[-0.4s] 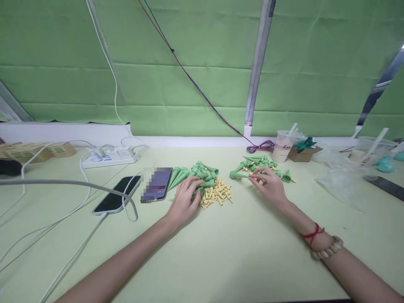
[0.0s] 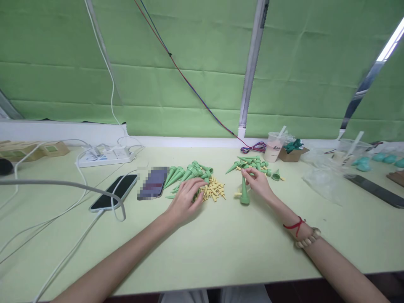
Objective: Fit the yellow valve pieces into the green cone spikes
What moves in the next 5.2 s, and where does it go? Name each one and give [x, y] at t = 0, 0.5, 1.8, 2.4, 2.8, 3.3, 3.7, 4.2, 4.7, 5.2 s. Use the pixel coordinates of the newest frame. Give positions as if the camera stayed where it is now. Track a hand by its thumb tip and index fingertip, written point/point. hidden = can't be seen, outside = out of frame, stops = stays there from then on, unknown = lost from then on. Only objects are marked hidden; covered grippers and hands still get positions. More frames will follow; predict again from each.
green cone spike: [244, 193] [219, 192] [223, 185] [223, 185] [224, 184] [225, 186] [225, 189] [224, 195] [222, 198] [220, 212]
yellow valve piece: [237, 194] [223, 202] [226, 194] [226, 194] [229, 193] [231, 194] [229, 198] [232, 195] [229, 197] [225, 200]
left hand: [201, 193]/[208, 186] [224, 195]/[223, 186] [220, 199]/[225, 186] [218, 199]/[224, 186] [222, 202]/[228, 188] [221, 204]/[230, 200] [222, 198]/[227, 202] [224, 202]/[225, 186] [228, 199]/[227, 203] [225, 197]/[225, 209]
right hand: [243, 168]/[244, 174] [235, 179]/[234, 187] [226, 193]/[227, 207] [226, 194]/[224, 207] [229, 188]/[227, 206] [229, 195]/[229, 209] [228, 202]/[232, 214] [230, 186]/[237, 206] [230, 191]/[239, 208] [226, 191]/[235, 212]

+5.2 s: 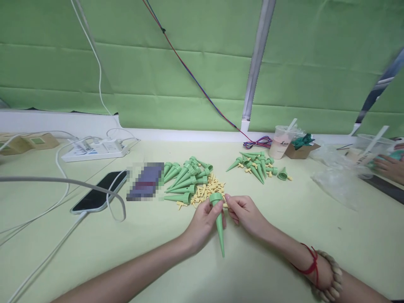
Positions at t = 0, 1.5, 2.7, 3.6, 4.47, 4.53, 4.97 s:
green cone spike: [219, 219] [221, 198] [192, 179] [194, 182] [198, 186] [198, 186] [188, 186]
yellow valve piece: [225, 205] [230, 202] [198, 175] [199, 178] [204, 177] [205, 177] [194, 175]
left hand: [226, 201]/[224, 215] [230, 200]/[225, 215] [197, 173]/[201, 187] [198, 176]/[197, 191] [204, 178]/[205, 191] [204, 179]/[205, 192] [190, 170]/[190, 190]
right hand: [226, 194]/[236, 218] [229, 183]/[238, 203] [197, 174]/[204, 177] [199, 182]/[195, 176] [204, 179]/[201, 176] [204, 180]/[200, 176] [212, 173]/[210, 173]

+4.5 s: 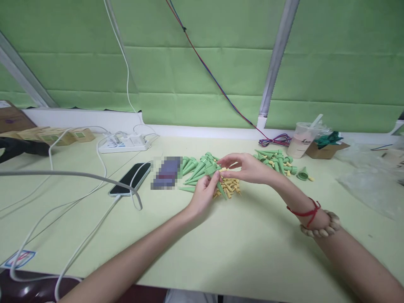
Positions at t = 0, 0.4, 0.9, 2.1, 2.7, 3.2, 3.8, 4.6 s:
green cone spike: [216, 178] [206, 177] [211, 174] [212, 163] [210, 166] [208, 164] [213, 164] [211, 163]
yellow valve piece: [222, 170] [212, 167] [219, 171] [219, 167] [217, 169] [214, 170] [220, 167] [218, 168]
left hand: [222, 171]/[222, 184] [209, 162]/[208, 182] [207, 169]/[214, 188] [214, 168]/[214, 183] [214, 170]/[212, 185] [210, 166]/[212, 183] [212, 164]/[215, 181] [213, 165]/[211, 180]
right hand: [222, 172]/[218, 169] [229, 166]/[227, 166] [217, 178]/[216, 173] [217, 167]/[217, 166] [216, 170]/[219, 171] [214, 165]/[215, 174] [224, 168]/[224, 172] [219, 169]/[219, 173]

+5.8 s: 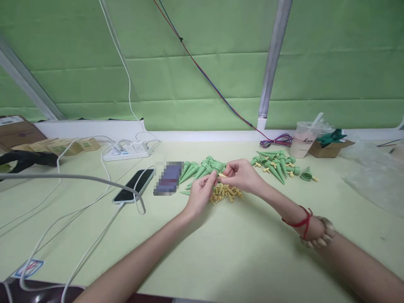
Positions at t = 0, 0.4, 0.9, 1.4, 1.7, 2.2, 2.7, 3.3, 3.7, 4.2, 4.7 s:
left hand: [217, 173]/[213, 189] [214, 172]/[211, 187] [214, 171]/[212, 186] [212, 170]/[207, 186] [213, 170]/[209, 187] [215, 170]/[214, 186] [213, 170]/[212, 186] [210, 168]/[211, 184] [209, 168]/[209, 183] [210, 169]/[212, 184] [215, 171]/[215, 185]
right hand: [220, 181]/[227, 180] [219, 176]/[224, 180] [218, 175]/[219, 177] [214, 176]/[217, 183] [216, 176]/[218, 183] [222, 175]/[225, 180] [217, 176]/[219, 180] [220, 172]/[221, 176] [213, 176]/[214, 181] [219, 174]/[218, 171] [217, 178]/[222, 174]

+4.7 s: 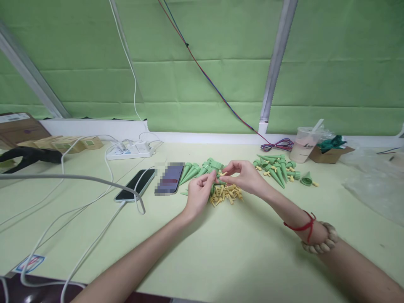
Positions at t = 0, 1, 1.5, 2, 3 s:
green cone spike: [215, 169] [209, 168] [206, 176] [194, 161] [188, 169]
yellow valve piece: [223, 175] [228, 211] [229, 234] hidden hidden
left hand: [216, 172]/[216, 186] [209, 167]/[213, 180] [206, 168]/[212, 178] [197, 164]/[194, 167] [194, 166]/[192, 172]
right hand: [218, 179]/[224, 176] [219, 173]/[220, 173] [236, 246]/[227, 237] [241, 210]/[233, 214] [246, 226]/[239, 228]

